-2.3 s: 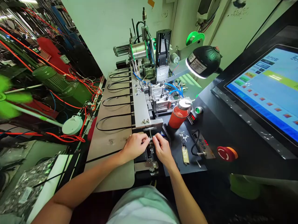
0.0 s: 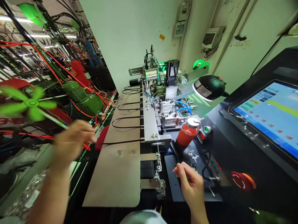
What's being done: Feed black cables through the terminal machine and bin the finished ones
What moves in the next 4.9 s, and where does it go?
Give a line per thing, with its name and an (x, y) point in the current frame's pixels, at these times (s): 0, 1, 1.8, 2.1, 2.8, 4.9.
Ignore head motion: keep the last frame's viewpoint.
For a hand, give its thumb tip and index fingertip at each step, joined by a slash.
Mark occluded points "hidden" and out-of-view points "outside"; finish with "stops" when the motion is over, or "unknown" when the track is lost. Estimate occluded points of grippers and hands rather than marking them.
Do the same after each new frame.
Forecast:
black cable: (95, 144) (111, 160) (105, 156) (105, 155) (105, 155) (109, 138)
left hand: (89, 130)/(102, 130) (164, 163)/(165, 170) (156, 155)/(155, 161) (156, 154)/(155, 162) (156, 154)/(155, 161) (70, 147)/(75, 147)
right hand: (178, 166)/(175, 176) (168, 167)/(166, 170) (172, 158)/(170, 165) (165, 153)/(165, 161) (166, 154)/(166, 163) unknown

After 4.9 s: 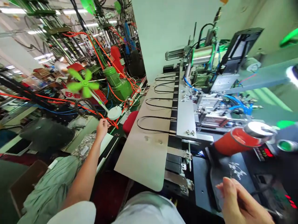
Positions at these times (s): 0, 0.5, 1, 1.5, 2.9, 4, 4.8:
black cable: hidden (132, 146) (134, 143) (131, 151) (131, 142) (130, 126) (135, 132)
left hand: (108, 121)/(111, 122) (193, 160)/(192, 164) (195, 163)/(191, 167) (197, 160)/(192, 166) (183, 154)/(189, 154) (151, 133)/(149, 138) unknown

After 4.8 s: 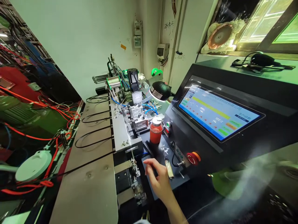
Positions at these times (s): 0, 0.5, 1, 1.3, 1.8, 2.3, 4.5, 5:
black cable: (60, 185) (67, 188) (71, 195) (69, 195) (66, 189) (61, 185) (70, 162) (70, 162)
right hand: (148, 164)/(143, 165) (140, 171)/(139, 174) (140, 170)/(140, 177) (139, 167)/(140, 176) (145, 161)/(144, 170) (136, 158)/(139, 166) (153, 168)/(152, 165) (141, 171)/(139, 174)

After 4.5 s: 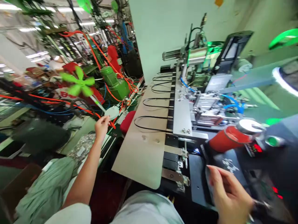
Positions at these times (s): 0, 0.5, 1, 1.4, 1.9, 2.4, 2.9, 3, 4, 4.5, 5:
black cable: hidden (128, 139) (128, 143) (125, 145) (124, 144) (124, 143) (125, 143) (125, 142) (126, 126) (128, 122) (132, 117)
left hand: (109, 117)/(112, 117) (192, 161)/(190, 165) (196, 159)/(191, 165) (184, 148)/(181, 155) (183, 148)/(181, 154) (183, 149)/(180, 150) (183, 153)/(184, 155) (182, 153)/(184, 154) (150, 132)/(148, 138) unknown
right hand: (211, 172)/(209, 168) (197, 165)/(193, 166) (200, 164)/(196, 166) (210, 163)/(203, 165) (205, 159)/(200, 164) (192, 148)/(191, 158) (191, 148)/(191, 158) (192, 148)/(191, 158) (218, 172)/(210, 169) (214, 165)/(204, 167) (210, 165)/(201, 168)

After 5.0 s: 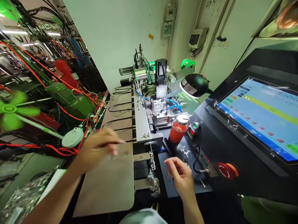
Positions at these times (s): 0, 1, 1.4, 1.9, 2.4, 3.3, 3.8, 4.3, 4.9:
black cable: (86, 142) (102, 163) (96, 161) (95, 159) (93, 158) (93, 159) (99, 140) stops
left hand: (118, 142)/(122, 141) (156, 161)/(155, 168) (149, 155)/(149, 162) (149, 154)/(149, 160) (148, 155)/(149, 154) (144, 158)/(144, 160) (74, 147)/(77, 148) (64, 142)/(69, 140) (153, 166)/(152, 171)
right hand: (168, 161)/(164, 166) (162, 163)/(160, 167) (166, 157)/(164, 161) (163, 155)/(162, 163) (155, 151)/(156, 160) (167, 161)/(161, 157) unknown

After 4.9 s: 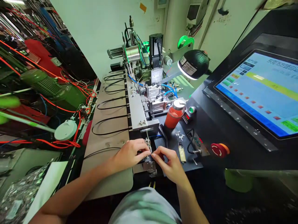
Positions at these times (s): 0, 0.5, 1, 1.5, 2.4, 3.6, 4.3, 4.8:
black cable: (86, 157) (83, 167) (82, 172) (83, 169) (82, 167) (75, 143) (83, 146) (91, 150)
left hand: (149, 152)/(148, 156) (153, 149)/(149, 154) (147, 142)/(145, 148) (145, 141)/(143, 147) (145, 146)/(147, 144) (80, 141)/(81, 145) unknown
right hand: (152, 154)/(154, 161) (154, 149)/(154, 156) (159, 143)/(157, 146) (162, 141)/(160, 146) (151, 137)/(153, 146) (176, 150)/(174, 163) unknown

